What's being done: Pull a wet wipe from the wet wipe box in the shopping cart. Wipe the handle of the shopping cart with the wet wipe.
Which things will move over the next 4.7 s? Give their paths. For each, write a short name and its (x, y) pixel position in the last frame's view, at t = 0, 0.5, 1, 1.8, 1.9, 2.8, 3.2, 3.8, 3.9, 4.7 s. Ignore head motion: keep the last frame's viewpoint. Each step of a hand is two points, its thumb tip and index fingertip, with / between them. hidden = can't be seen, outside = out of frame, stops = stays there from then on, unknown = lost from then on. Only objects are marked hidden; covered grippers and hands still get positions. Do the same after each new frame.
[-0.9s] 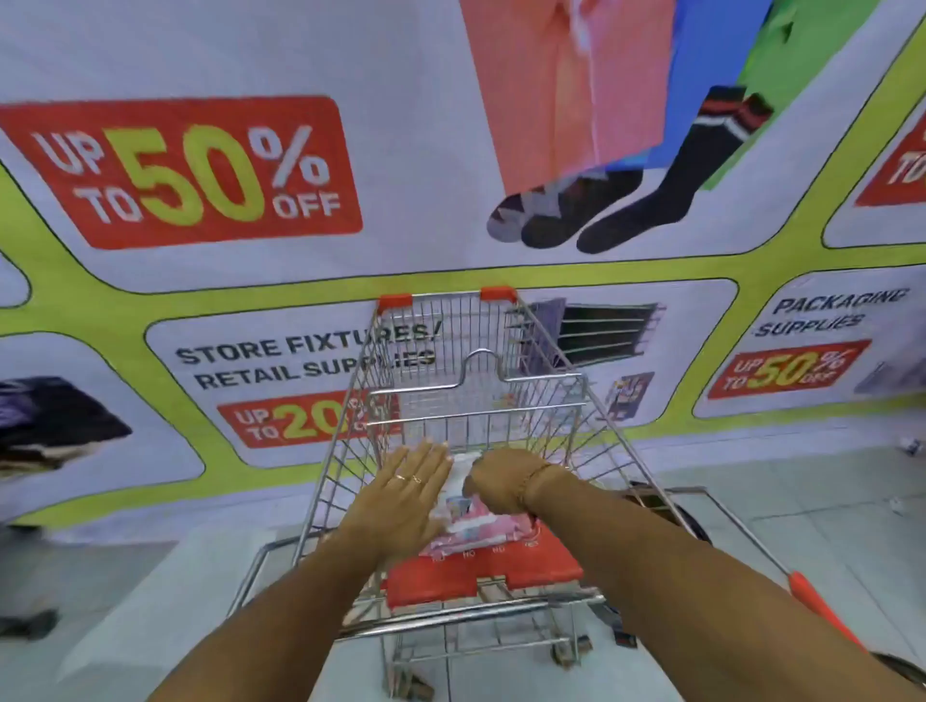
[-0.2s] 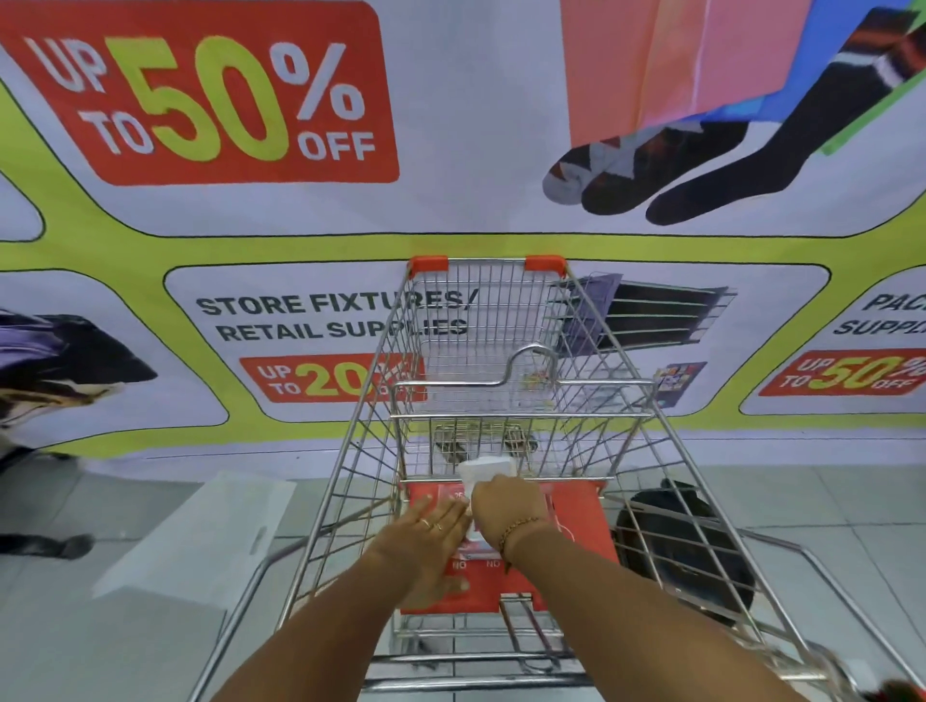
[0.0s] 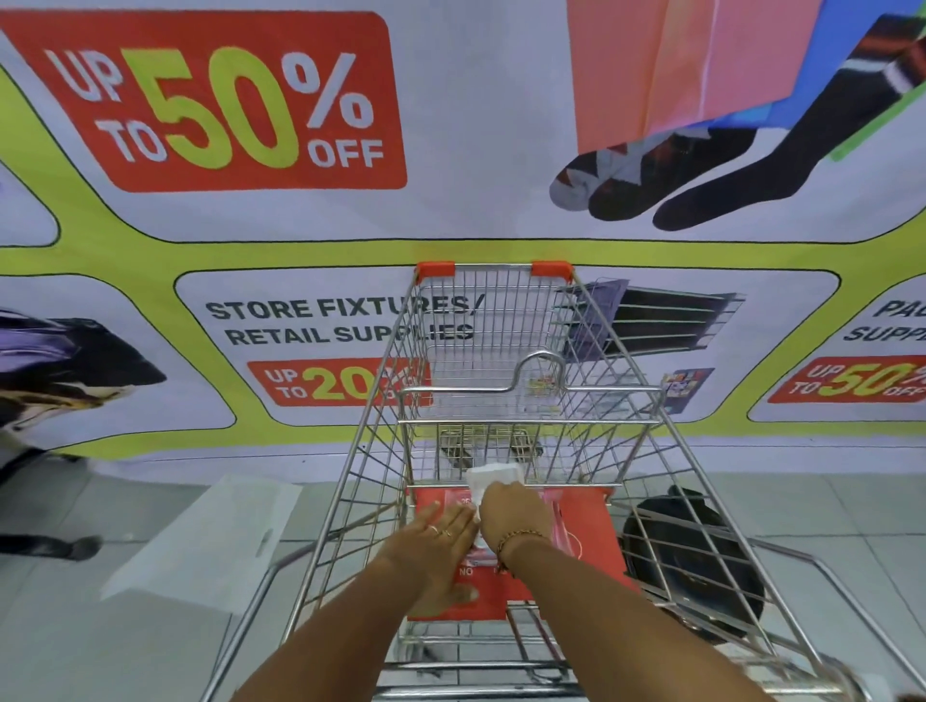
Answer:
white wet wipe: hidden (490, 524) (482, 516) outside outside outside outside outside outside outside
left hand: (483, 583)/(482, 507) (479, 578)/(478, 508) (477, 578)/(475, 509) outside/(398, 657) outside/(412, 701) outside outside/(387, 701) outside outside outside
right hand: (498, 501)/(497, 495) (493, 509)/(509, 516) (495, 506)/(499, 512) outside outside outside outside outside outside outside

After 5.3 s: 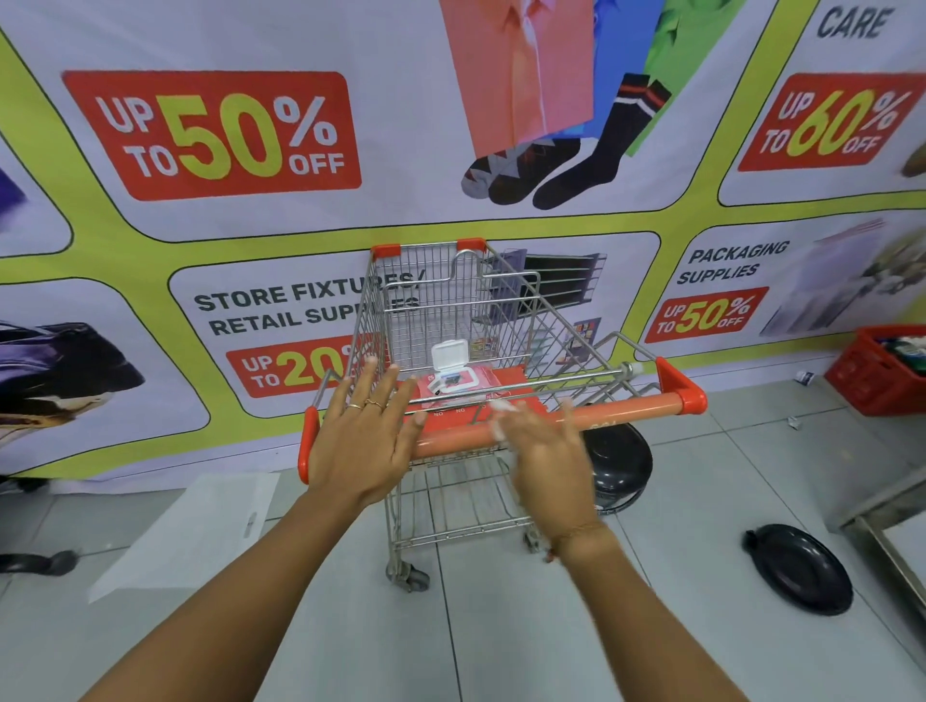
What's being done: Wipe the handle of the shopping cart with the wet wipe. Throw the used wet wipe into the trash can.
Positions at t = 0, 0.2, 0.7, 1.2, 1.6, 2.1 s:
white wet wipe: (501, 417) (545, 409) (529, 414) (588, 366) (632, 331) (693, 307)
left hand: (421, 406)/(409, 374) (431, 407)/(417, 376) (441, 417)/(416, 388) (455, 423)/(429, 378) (553, 345)/(517, 307) (688, 322)/(674, 294)
right hand: (533, 455)/(498, 425) (569, 454)/(543, 417) (562, 463)/(530, 417) (604, 410)/(580, 400) (656, 342)/(639, 320) (717, 323)/(698, 309)

